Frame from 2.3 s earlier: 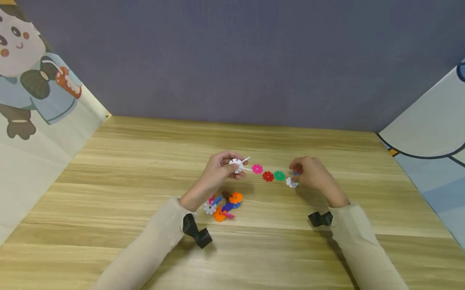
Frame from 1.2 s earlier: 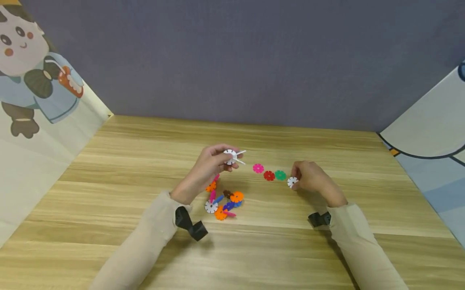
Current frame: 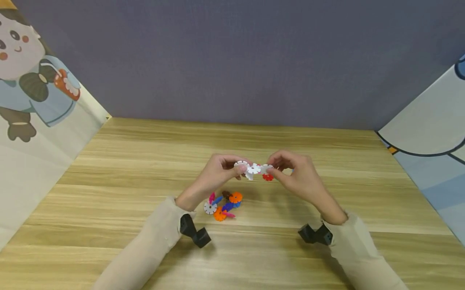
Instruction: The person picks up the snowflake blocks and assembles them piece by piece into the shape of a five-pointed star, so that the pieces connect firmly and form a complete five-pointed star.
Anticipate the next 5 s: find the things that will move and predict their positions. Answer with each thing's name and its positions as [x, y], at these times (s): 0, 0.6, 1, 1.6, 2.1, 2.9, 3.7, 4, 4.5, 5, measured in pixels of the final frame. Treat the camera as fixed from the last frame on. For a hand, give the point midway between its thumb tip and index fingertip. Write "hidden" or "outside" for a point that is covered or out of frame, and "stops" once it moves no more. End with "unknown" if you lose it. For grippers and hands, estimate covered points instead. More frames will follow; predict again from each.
white snowflake block assembly: [246, 168] [246, 172] [245, 169] [235, 166] [227, 158] [227, 156] [226, 153] [230, 155] [231, 157] [228, 156]
white snowflake block: [266, 169] [265, 170] [263, 168] [253, 170] [243, 166] stops
brown, blue and orange snowflake cluster: [234, 198] [234, 198] [234, 198] [234, 198] [234, 198] [243, 193] [263, 156] [262, 155] [258, 156] [262, 156]
left hand: [251, 167] [254, 172] [255, 170] [251, 171] [239, 164] [237, 163] [238, 159] [241, 162] stops
right hand: [270, 170] [266, 171] [265, 170] [256, 174] [242, 185] [238, 199] [267, 154] [268, 152] [262, 155] [262, 157]

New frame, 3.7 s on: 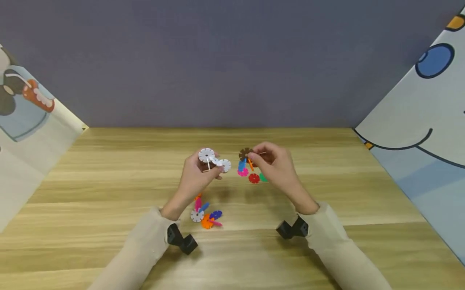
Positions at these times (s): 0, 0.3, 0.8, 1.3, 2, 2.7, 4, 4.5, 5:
white snowflake block assembly: [210, 158] [214, 160] [215, 162] [212, 161] [209, 162] [210, 162] [214, 168] [218, 168] [220, 177]
white snowflake block: [225, 165] [228, 168] [228, 170] [228, 167] [226, 167] [227, 167] [228, 173] [234, 166] [232, 173]
brown, blue and orange snowflake cluster: [246, 160] [245, 158] [242, 160] [246, 159] [240, 167] [238, 170] [238, 174] [245, 162] [242, 168]
left hand: [222, 163] [225, 166] [227, 168] [226, 166] [224, 166] [225, 167] [227, 172] [230, 169] [237, 175]
right hand: [250, 157] [252, 155] [245, 158] [246, 160] [243, 165] [241, 168] [240, 172] [246, 161] [243, 168]

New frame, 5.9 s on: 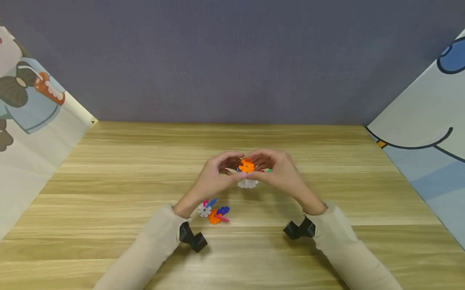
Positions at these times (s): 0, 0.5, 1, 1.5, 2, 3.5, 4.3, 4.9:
white snowflake block assembly: [248, 184] [238, 182] [237, 178] [235, 178] [236, 179] [237, 183] [242, 186] [241, 187]
white snowflake block: [243, 175] [244, 178] [244, 174] [243, 175] [244, 177] [245, 180] [249, 182] [248, 183]
brown, blue and orange snowflake cluster: [245, 167] [235, 162] [233, 162] [233, 162] [235, 163] [236, 164] stops
red snowflake block: [261, 175] [261, 175] [261, 175] [261, 173] [261, 178] [259, 167] [255, 167] [252, 166]
right hand: [248, 169] [252, 164] [261, 166] [262, 173] [263, 179] [263, 166] [257, 168] [254, 168]

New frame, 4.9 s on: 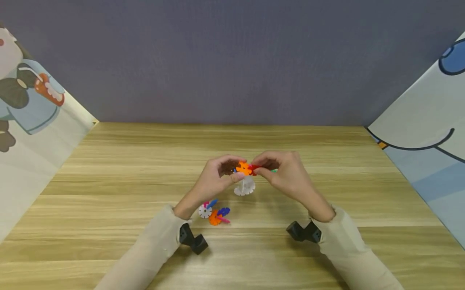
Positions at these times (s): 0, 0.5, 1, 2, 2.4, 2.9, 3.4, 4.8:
white snowflake block assembly: [242, 189] [240, 187] [239, 187] [254, 195] [259, 196] [245, 188] [242, 183] [243, 182]
white snowflake block: [249, 185] [247, 182] [246, 184] [251, 186] [250, 187] [241, 180] [233, 174] [235, 177]
brown, blue and orange snowflake cluster: [240, 168] [238, 167] [238, 167] [238, 178] [239, 184] [228, 177] [223, 174] [222, 177]
red snowflake block: [254, 169] [254, 168] [254, 168] [248, 172] [244, 173] [236, 167] [231, 161] [232, 164]
orange, pink and navy snowflake cluster: [219, 217] [219, 217] [219, 217] [219, 217] [219, 217] [219, 217] [219, 217] [238, 207]
left hand: [248, 168] [246, 167] [245, 167] [250, 169] [248, 176] [238, 167] [230, 161] [231, 162]
right hand: [255, 170] [258, 169] [257, 171] [250, 174] [247, 175] [242, 176] [222, 215] [237, 218]

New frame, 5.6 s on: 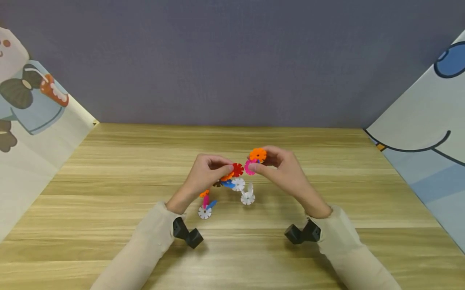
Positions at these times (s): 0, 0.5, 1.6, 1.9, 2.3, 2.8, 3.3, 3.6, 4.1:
white snowflake block assembly: [248, 196] [249, 203] [239, 202] [248, 199] [239, 196] [245, 195] [248, 193] [254, 189] [255, 191]
brown, blue and orange snowflake cluster: [225, 181] [226, 182] [228, 182] [230, 189] [228, 186] [228, 182] [231, 182] [232, 180] [231, 186]
orange, pink and navy snowflake cluster: [255, 160] [255, 160] [252, 160] [249, 161] [248, 163] [244, 159] [244, 156] [243, 155] [235, 162]
right hand: [252, 163] [251, 163] [249, 165] [246, 166] [244, 170] [241, 172] [245, 170] [247, 166] [244, 168]

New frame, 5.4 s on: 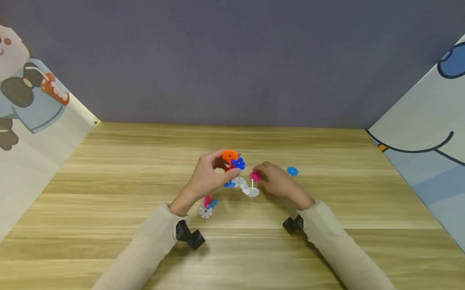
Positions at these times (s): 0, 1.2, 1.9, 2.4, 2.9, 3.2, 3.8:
red snowflake block: hidden [228, 171] [229, 172] [234, 176] [240, 179] stops
right hand: [257, 179] [261, 170] [255, 174] stops

